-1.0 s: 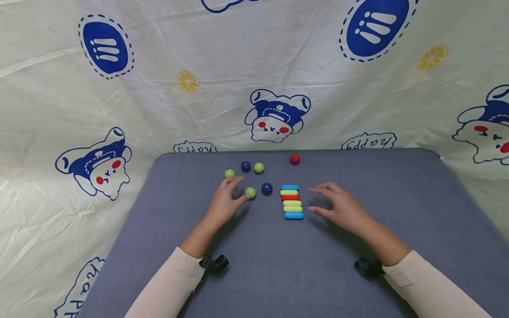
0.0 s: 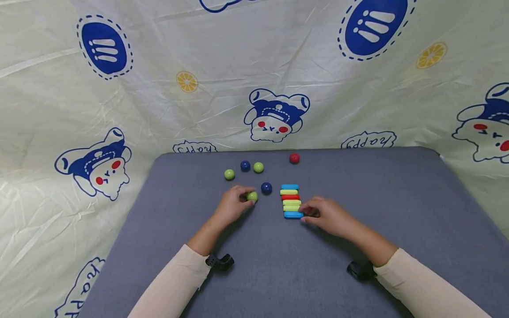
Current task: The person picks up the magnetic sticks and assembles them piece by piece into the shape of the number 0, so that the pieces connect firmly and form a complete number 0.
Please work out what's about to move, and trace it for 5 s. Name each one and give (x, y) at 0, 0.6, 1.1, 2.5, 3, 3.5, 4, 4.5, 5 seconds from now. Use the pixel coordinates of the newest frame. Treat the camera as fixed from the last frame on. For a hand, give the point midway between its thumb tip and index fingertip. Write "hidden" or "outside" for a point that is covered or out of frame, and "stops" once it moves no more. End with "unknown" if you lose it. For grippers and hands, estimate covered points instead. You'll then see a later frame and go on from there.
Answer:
green magnetic ball: (252, 197) (255, 206) (258, 217) (265, 225) stops
light blue magnetic stick: (293, 215) (294, 216) (291, 219) (280, 226) stops
left hand: (263, 195) (266, 204) (268, 215) (273, 222) stops
right hand: (308, 215) (309, 216) (306, 219) (296, 224) (295, 222) (292, 200) (283, 187) (276, 185) (274, 187)

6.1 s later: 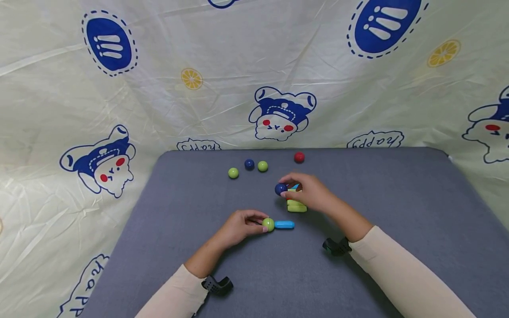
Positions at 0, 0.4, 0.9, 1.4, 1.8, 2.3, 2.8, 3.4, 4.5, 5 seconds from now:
dark blue magnetic ball: (281, 189) (292, 202) (303, 218) (303, 225) (301, 225) (302, 225) (304, 225) (307, 224) stops
yellow-green magnetic stick: (297, 209) (297, 209) (297, 209) (297, 209) (297, 209) (297, 209) (297, 209) (297, 209) (288, 201) (267, 207)
left hand: (277, 222) (277, 222) (277, 222) (277, 222) (277, 222) (277, 222) (278, 217) (295, 206) (293, 201) (274, 208)
right hand: (288, 188) (299, 200) (311, 217) (311, 223) (308, 222) (308, 223) (312, 222) stops

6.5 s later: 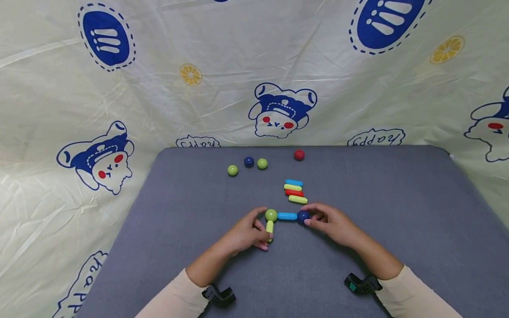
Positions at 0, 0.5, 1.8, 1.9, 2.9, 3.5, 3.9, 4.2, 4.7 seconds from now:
green magnetic ball: (233, 170) (233, 170) (233, 170) (233, 171) (244, 207) (255, 232) (262, 245) (265, 247) (268, 251)
left hand: (280, 221) (277, 218) (245, 168) (245, 169) (255, 206) (266, 231) (274, 243) (277, 247) (277, 250)
right hand: (311, 215) (311, 215) (311, 214) (312, 214) (311, 214) (311, 214) (306, 212) (290, 211) (277, 214)

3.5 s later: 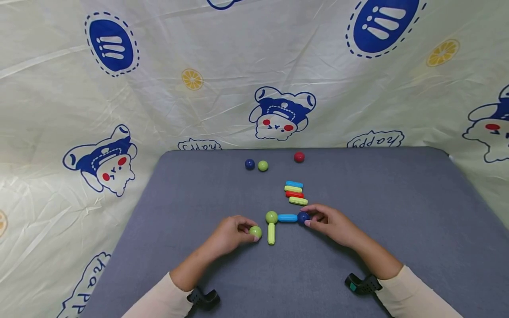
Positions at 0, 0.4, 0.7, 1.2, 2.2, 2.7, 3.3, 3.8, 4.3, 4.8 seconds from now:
green magnetic ball: (255, 233) (262, 246) (266, 248) (268, 251) (271, 249) (272, 249) (272, 249) (272, 249) (272, 249) (271, 245)
left hand: (267, 232) (274, 244) (277, 247) (277, 251) (280, 247) (280, 247) (279, 242) (280, 242) (279, 241) (278, 238)
right hand: (311, 215) (306, 213) (290, 212) (277, 215) (277, 214) (287, 200) (306, 197) (309, 202) (312, 198) (313, 201)

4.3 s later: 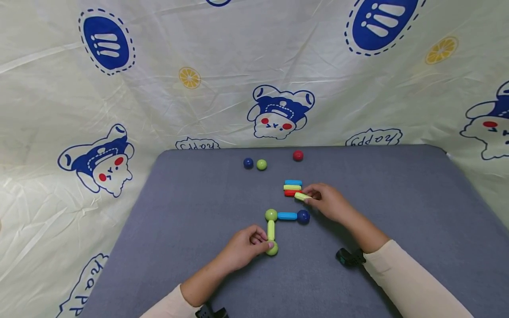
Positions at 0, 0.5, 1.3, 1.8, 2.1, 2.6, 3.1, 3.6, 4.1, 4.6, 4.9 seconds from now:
green magnetic ball: (271, 215) (271, 212) (274, 203) stops
light blue magnetic stick: (287, 216) (287, 213) (289, 203) stops
dark blue magnetic ball: (303, 216) (303, 215) (304, 204) stops
yellow-green magnetic stick: (271, 231) (270, 228) (274, 217) stops
green magnetic ball: (271, 248) (270, 244) (275, 234) stops
yellow-green magnetic stick: (303, 197) (303, 201) (291, 231) (287, 245) (281, 250) (274, 251) stops
left hand: (279, 240) (277, 237) (282, 227) (283, 227) (283, 227) (282, 227) (282, 227) (282, 228) (282, 228) (275, 205) (261, 178)
right hand: (311, 197) (312, 199) (298, 228) (293, 244) (287, 246) (286, 247) (290, 237) (306, 204) (310, 201) stops

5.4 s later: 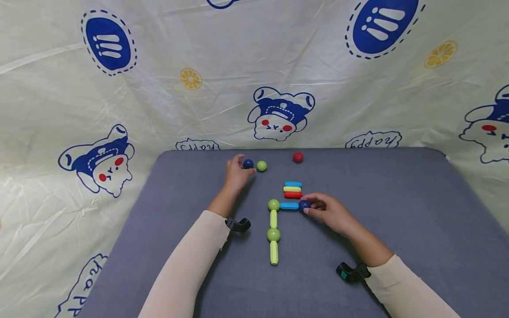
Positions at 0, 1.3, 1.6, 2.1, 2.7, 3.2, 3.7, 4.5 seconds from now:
dark blue magnetic ball: (248, 164) (245, 195) (245, 206) (247, 225) (254, 251) (267, 271) (271, 268) (272, 270)
left hand: (260, 163) (258, 194) (258, 205) (262, 223) (267, 250) (277, 271) (282, 268) (283, 271)

